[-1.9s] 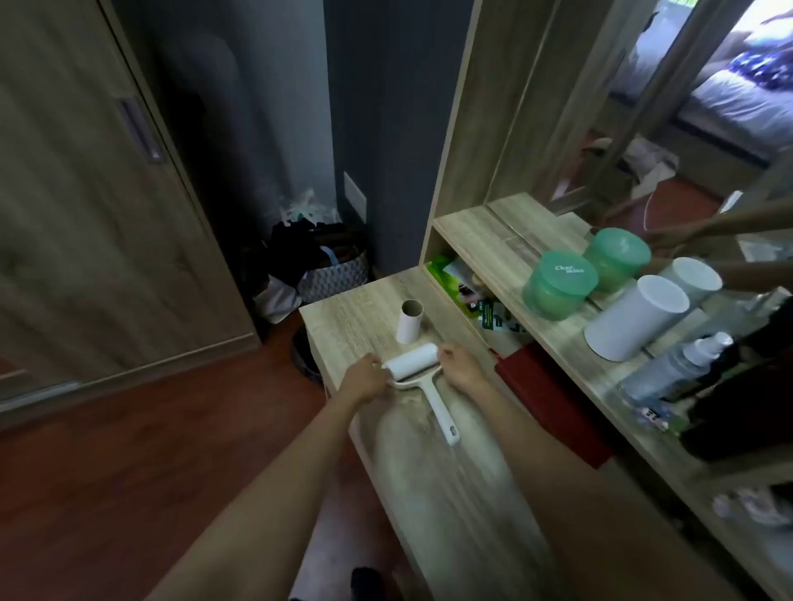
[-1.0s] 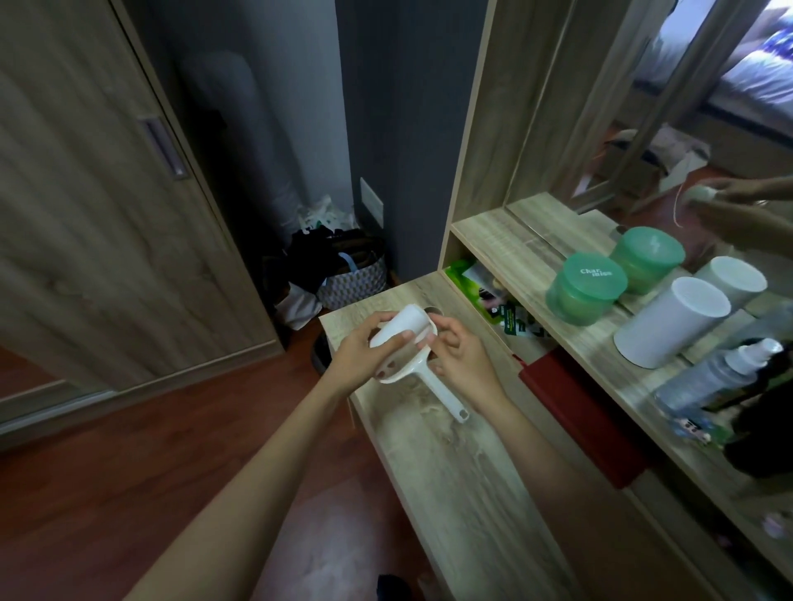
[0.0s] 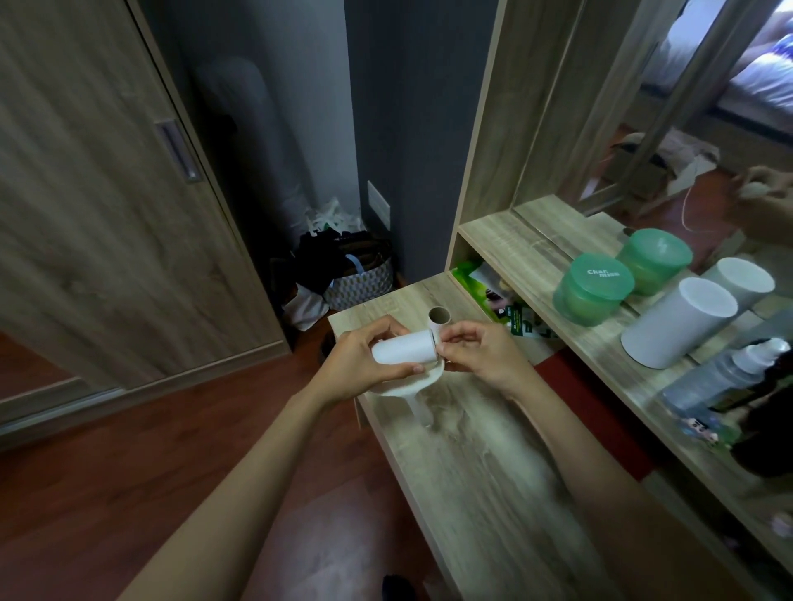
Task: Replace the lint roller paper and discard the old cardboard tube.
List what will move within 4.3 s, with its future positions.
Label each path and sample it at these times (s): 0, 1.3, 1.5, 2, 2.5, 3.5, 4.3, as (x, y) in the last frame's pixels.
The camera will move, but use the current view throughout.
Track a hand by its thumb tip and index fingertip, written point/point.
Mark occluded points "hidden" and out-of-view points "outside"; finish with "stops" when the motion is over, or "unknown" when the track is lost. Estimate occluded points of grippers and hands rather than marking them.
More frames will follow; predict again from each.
white lint roller handle: (410, 395) (424, 407) (432, 412) (462, 421) (468, 418) (488, 399) (469, 384)
white lint roller tube: (405, 349) (423, 357) (426, 363) (439, 389) (430, 386) (404, 363) (417, 342)
round white end cap: hidden hidden hidden hidden hidden (424, 345) (442, 354)
left hand: (424, 369)/(408, 344) (440, 371)/(429, 353) (439, 369)/(438, 355) (448, 383)/(447, 373) (437, 377)/(432, 372) (406, 362)/(395, 364) (413, 324)/(402, 311)
right hand: (435, 352)/(437, 343) (453, 356)/(454, 358) (452, 369)/(445, 357) (456, 382)/(458, 376) (463, 382)/(461, 381) (484, 357)/(482, 356) (441, 348)/(430, 352)

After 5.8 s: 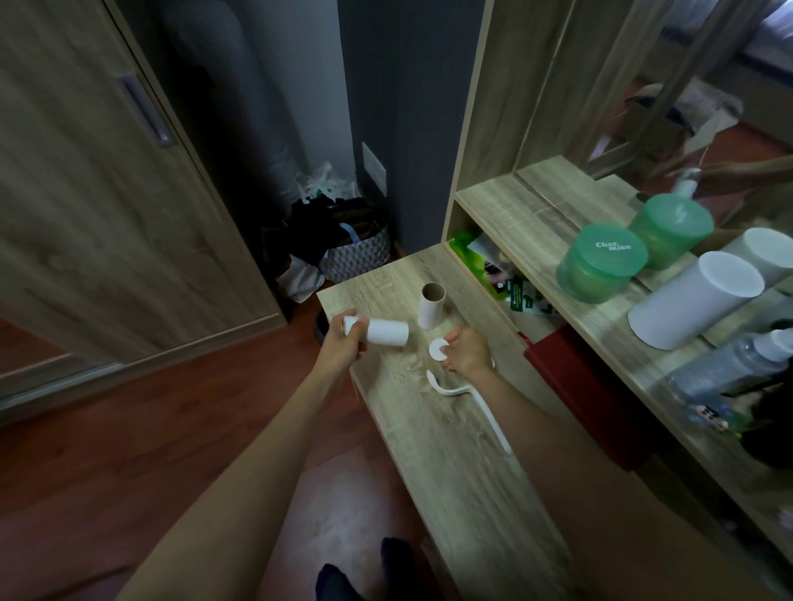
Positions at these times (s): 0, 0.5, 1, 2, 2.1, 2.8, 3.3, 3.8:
white lint roller tube: (377, 331) (416, 317) (423, 319) (425, 317) (424, 319) (427, 322) (438, 315) (442, 318)
round white end cap: (347, 326) (375, 334) (407, 343) (395, 325) (393, 326) (397, 328) (407, 315) (410, 317)
left hand: (363, 317)/(356, 310) (396, 320)/(404, 319) (398, 331)/(417, 340) (398, 321)/(403, 321) (398, 322)/(403, 322) (403, 326)/(407, 320) (422, 323)/(416, 299) (429, 325)/(424, 300)
right hand: (444, 351)/(446, 345) (432, 308)/(439, 311) (423, 309)/(436, 300) (442, 309)/(445, 315) (441, 311)/(444, 316) (444, 316)/(445, 318) (454, 307)/(451, 313) (456, 307)/(452, 316)

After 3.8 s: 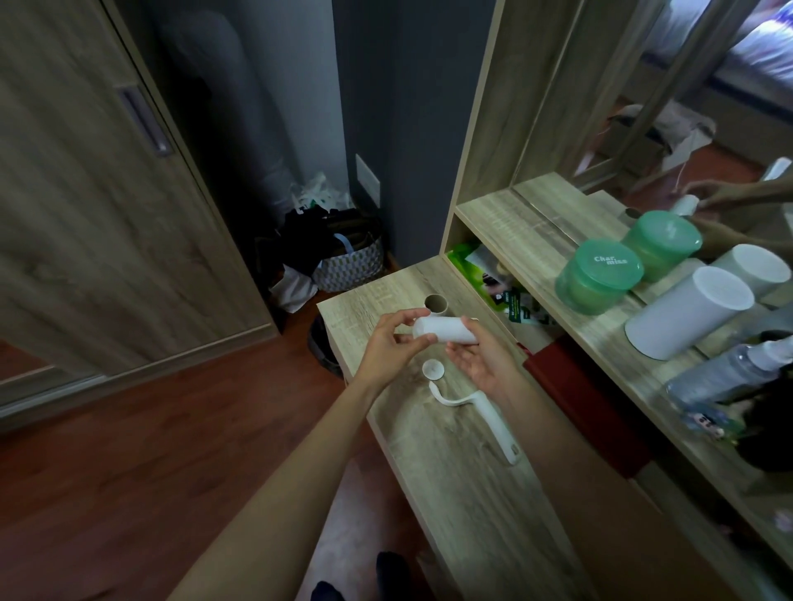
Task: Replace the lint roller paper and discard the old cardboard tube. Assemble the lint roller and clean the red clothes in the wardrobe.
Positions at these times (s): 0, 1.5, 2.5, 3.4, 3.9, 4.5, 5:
white lint roller tube: (446, 330) (448, 333) (293, 274) (334, 315) (321, 292) hidden hidden
round white end cap: (415, 328) (392, 363) stops
left hand: (435, 336)/(430, 312) (391, 359)/(389, 350) (282, 278)/(278, 274) (324, 324)/(321, 314) (293, 291)/(299, 285) (335, 303)/(342, 296) (401, 374)/(398, 353)
right hand: (460, 319)/(455, 327) (461, 331)/(467, 322) (342, 273)/(353, 272) (356, 277)/(366, 276) (355, 274)/(365, 276) (398, 274)/(399, 259) (427, 314)/(429, 289)

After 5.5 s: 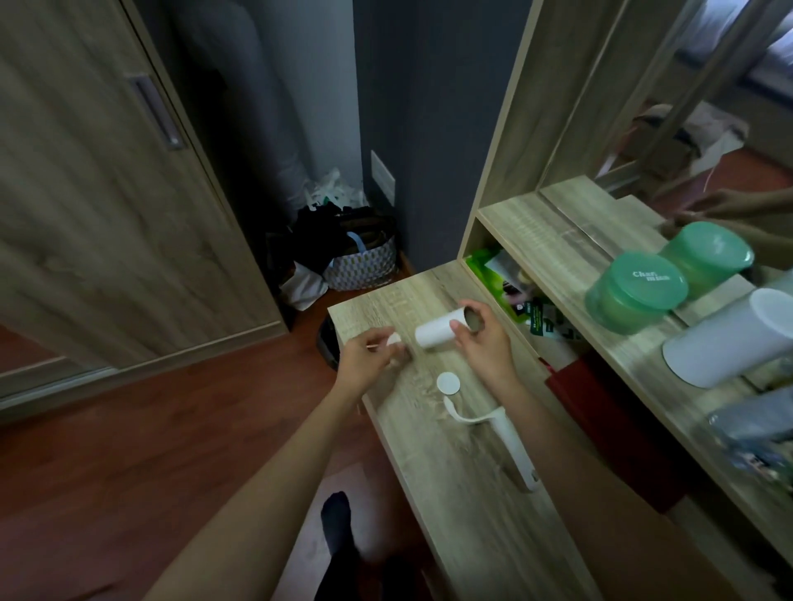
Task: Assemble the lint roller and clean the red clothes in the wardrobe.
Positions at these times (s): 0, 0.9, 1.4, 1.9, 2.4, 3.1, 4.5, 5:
white lint roller refill roll: (446, 327) (424, 332) (425, 333) (405, 327) (385, 334) (388, 332) (411, 348) (401, 350)
round white end cap: (449, 383) (449, 383) (449, 383) (449, 383) (444, 381) (424, 331) (422, 319) (408, 318)
round white end cap: (394, 341) (386, 331) (389, 330) (370, 327) (352, 336) (352, 334) hidden hidden
left hand: (398, 344)/(391, 333) (386, 333)/(384, 320) (387, 333)/(386, 320) (382, 327)/(380, 316) (365, 335)/(363, 324) (363, 332)/(362, 323) (419, 364)/(409, 357) (417, 350)/(413, 359)
right hand: (453, 323)/(461, 304) (445, 329)/(449, 314) (446, 334)/(449, 319) (448, 327)/(448, 315) (436, 386)/(453, 375) (423, 332)/(423, 321) (502, 384)/(525, 387) (502, 388)/(506, 392)

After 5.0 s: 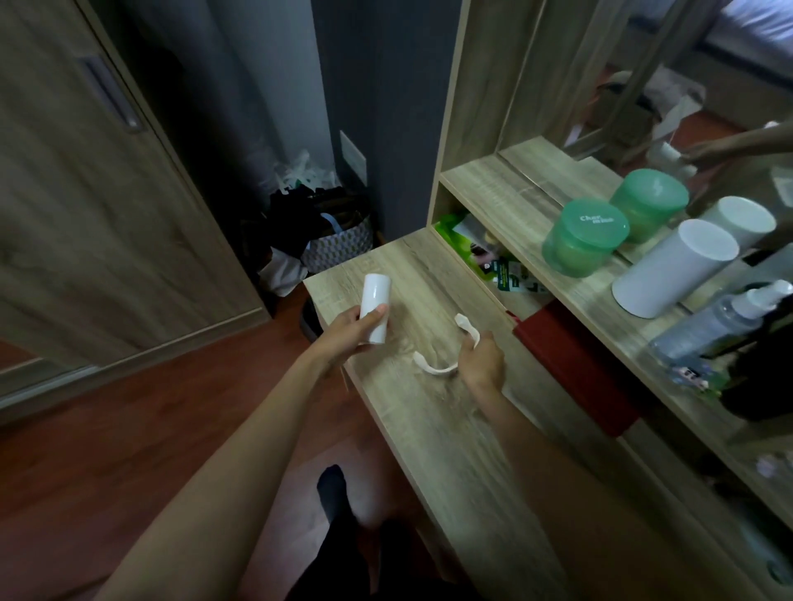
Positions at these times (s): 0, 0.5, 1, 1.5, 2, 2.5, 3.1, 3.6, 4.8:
white lint roller handle: (466, 362) (444, 331) (421, 327) (417, 327) (417, 332) (413, 327) (402, 322) (401, 322) (367, 309)
white lint roller refill roll: (374, 309) (367, 299) (380, 305) (385, 308) (389, 313) (387, 314) (379, 312) (376, 313) (368, 272)
round white end cap: (378, 276) (353, 271) (367, 274) (376, 275) (383, 279) (390, 279) (388, 275) (384, 279) (396, 258)
round white end cap: hidden (381, 327) (390, 334) (390, 340) (390, 350) (384, 349) (367, 345) (365, 346) hidden
left hand: (388, 305)/(386, 317) (376, 293)/(349, 275) (387, 297)/(366, 282) (394, 305)/(374, 281) (400, 316)/(381, 283) (398, 316)/(384, 283) (385, 312)/(383, 292) (382, 324)/(381, 287) (361, 276)/(359, 251)
right hand: (472, 338)/(476, 343) (452, 299)/(447, 300) (430, 286)/(427, 276) (424, 284)/(422, 269) (426, 288)/(427, 296) (420, 286)/(419, 296) (412, 289)/(410, 301) (410, 294)/(410, 304) (398, 293)/(388, 342)

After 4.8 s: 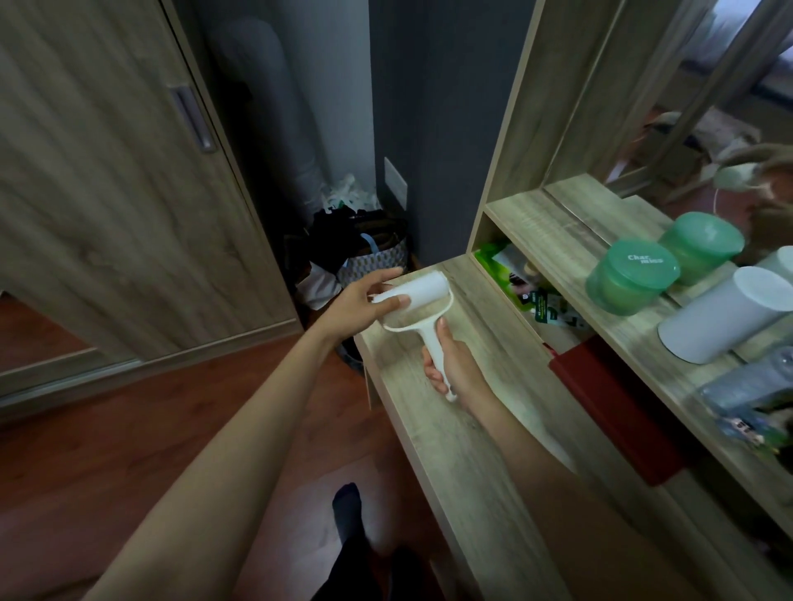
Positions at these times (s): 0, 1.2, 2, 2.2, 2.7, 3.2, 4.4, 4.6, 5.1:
white lint roller handle: (428, 330) (258, 184) (219, 88) (210, 84) (175, 85) (87, 81) outside outside outside
white lint roller refill roll: (413, 294) (245, 155) (209, 59) (200, 55) (164, 56) (74, 48) outside outside outside
round white end cap: (444, 283) (273, 144) (232, 49) (223, 46) (188, 45) (100, 39) outside outside outside
round white end cap: hidden (215, 166) (182, 67) (173, 63) (135, 65) (42, 55) outside outside outside
wooden sliding wardrobe door: (134, 196) (134, 196) outside outside outside outside outside outside outside
left hand: (406, 297)/(404, 274) (161, 171)/(160, 160) (195, 121)/(146, 65) (191, 118)/(147, 67) (146, 122)/(102, 74) (51, 135)/outside outside outside outside
right hand: (440, 317)/(428, 363) (263, 174)/(255, 213) (226, 81)/(217, 115) (217, 75)/(208, 110) (183, 79)/(172, 110) (95, 76)/(85, 108) outside outside outside

